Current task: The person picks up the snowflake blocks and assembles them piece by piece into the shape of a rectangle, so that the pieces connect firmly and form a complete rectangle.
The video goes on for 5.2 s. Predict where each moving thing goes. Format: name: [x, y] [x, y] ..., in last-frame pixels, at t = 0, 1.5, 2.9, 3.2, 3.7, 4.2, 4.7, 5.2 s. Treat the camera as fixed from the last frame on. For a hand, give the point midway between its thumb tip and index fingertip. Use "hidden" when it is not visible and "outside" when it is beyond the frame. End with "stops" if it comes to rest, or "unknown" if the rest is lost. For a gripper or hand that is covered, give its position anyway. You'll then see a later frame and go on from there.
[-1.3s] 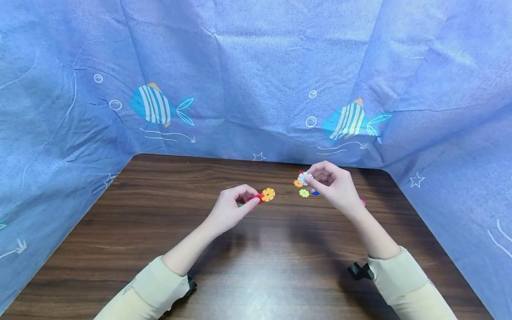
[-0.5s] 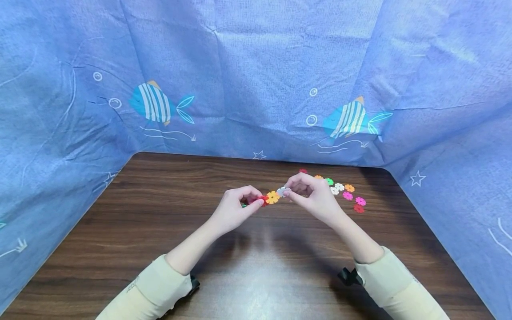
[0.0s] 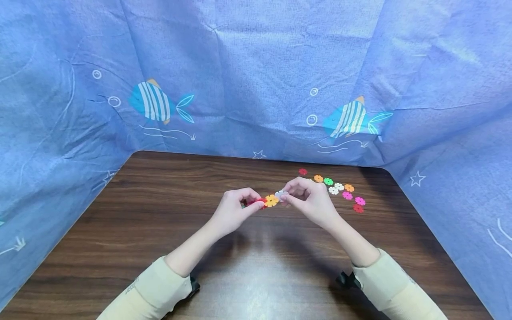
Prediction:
chain of multicolored snowflake blocks: [265, 203] [261, 202] [253, 199] [252, 200] [252, 202] [252, 200] [252, 198] [253, 195]
white snowflake block: [281, 196] [275, 194] [266, 187] [265, 187] [265, 186] [264, 187] [267, 188] [268, 188]
red snowflake block: [358, 209] [358, 209] [359, 208] [359, 207] [356, 208] [354, 205] [352, 187] [335, 173]
left hand: [263, 205] [258, 205] [252, 199] [251, 198] [252, 198] [253, 197] [254, 197] [258, 197]
right hand: [282, 197] [325, 185] [361, 209] [360, 209] [359, 212] [357, 206] [354, 188] [336, 174]

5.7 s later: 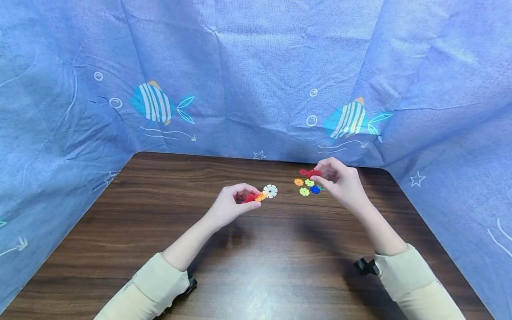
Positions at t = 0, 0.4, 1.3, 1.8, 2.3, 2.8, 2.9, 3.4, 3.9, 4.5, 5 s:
chain of multicolored snowflake blocks: [254, 198] [257, 200] [261, 204] [261, 203] [261, 203] [264, 203] [264, 203] [263, 205] [265, 204] [256, 212] [251, 213]
white snowflake block: [270, 191] [271, 190] [272, 195] [270, 197] [271, 199] [274, 200] [274, 200] [272, 201] [274, 200] [259, 191] [252, 191]
red snowflake block: [314, 174] [296, 180] [281, 189] [280, 192] [279, 195] [282, 194] [283, 194] [281, 197] [284, 194] [259, 183] [252, 182]
left hand: [260, 200] [262, 200] [264, 204] [264, 203] [264, 204] [268, 206] [268, 205] [268, 203] [269, 202] [257, 195] [249, 192]
right hand: [316, 176] [298, 182] [284, 190] [279, 193] [280, 196] [283, 195] [284, 195] [284, 199] [286, 196] [328, 184] [359, 190]

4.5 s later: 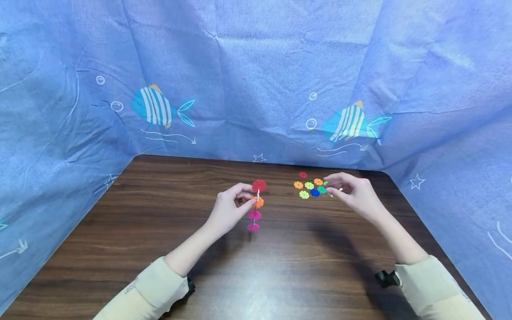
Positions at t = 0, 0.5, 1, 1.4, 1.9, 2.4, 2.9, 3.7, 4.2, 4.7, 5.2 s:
chain of multicolored snowflake blocks: [256, 214] [251, 215] [251, 217] [250, 217] [249, 220] [249, 221] [251, 219] [254, 217] [257, 216] [261, 217] [269, 214]
white snowflake block: [259, 194] [251, 193] [251, 194] [251, 193] [251, 196] [252, 196] [255, 195] [256, 193] [260, 192] [266, 194] [269, 199]
pink snowflake block: [359, 204] [359, 204] [361, 204] [360, 204] [362, 205] [361, 198] [350, 185] [312, 175] [289, 185] [279, 187] [276, 190]
left hand: [257, 197] [249, 195] [250, 192] [251, 189] [251, 192] [252, 193] [254, 192] [256, 189] [260, 188] [266, 191] [268, 194]
right hand: [328, 186] [358, 193] [364, 202] [362, 204] [364, 205] [362, 199] [351, 184] [315, 171] [291, 179] [280, 183] [278, 185]

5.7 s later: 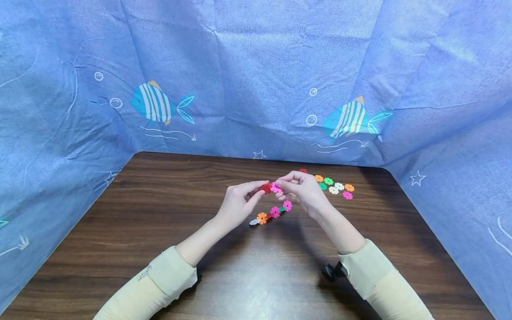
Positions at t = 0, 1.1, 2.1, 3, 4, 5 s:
chain of multicolored snowflake blocks: [274, 212] [274, 212] [273, 212] [272, 205] [272, 195] [275, 216]
white snowflake block: [254, 222] [254, 222] [254, 222] [260, 206] [259, 192] [259, 193]
red snowflake block: [266, 188] [267, 193] [242, 195] [239, 184] [249, 184] [254, 185]
pink snowflake block: [276, 188] [275, 194] [251, 194] [244, 177] [255, 179] [261, 182]
left hand: [267, 188] [266, 197] [241, 197] [237, 186] [247, 187] [253, 187]
right hand: [278, 183] [276, 187] [265, 216] [264, 210] [261, 195] [261, 198]

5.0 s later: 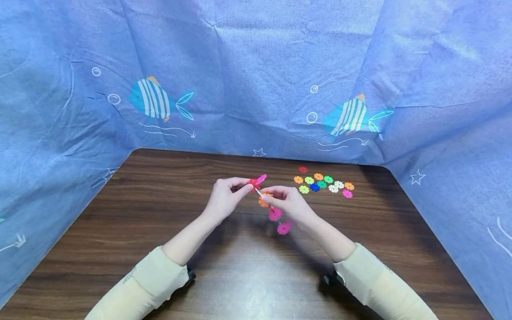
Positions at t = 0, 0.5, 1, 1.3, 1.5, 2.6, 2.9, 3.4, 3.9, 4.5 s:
chain of multicolored snowflake blocks: [274, 214] [259, 225] [257, 225] [256, 223] [257, 223] [254, 224] [251, 225] [242, 222] [246, 218] [248, 218]
white snowflake block: [258, 191] [256, 196] [254, 196] [251, 195] stops
yellow-green snowflake block: [304, 189] [304, 189] [304, 189] hidden hidden [304, 190] [305, 190] [304, 189] [302, 179] [296, 179]
right hand: [261, 197] [257, 203] [270, 203] [288, 197] [295, 192] [304, 190] [305, 191] [304, 190] [302, 180] [296, 179]

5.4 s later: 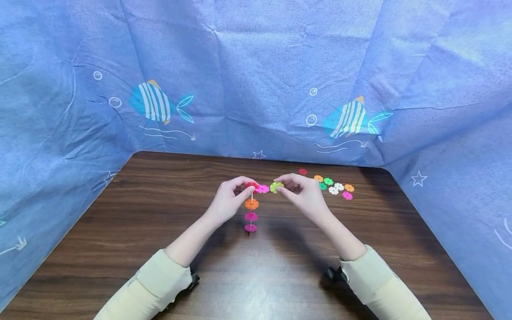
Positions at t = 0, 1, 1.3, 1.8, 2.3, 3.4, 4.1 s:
right hand: [276, 186] [272, 189] [272, 190] [285, 186] [305, 181] [317, 190] [315, 192]

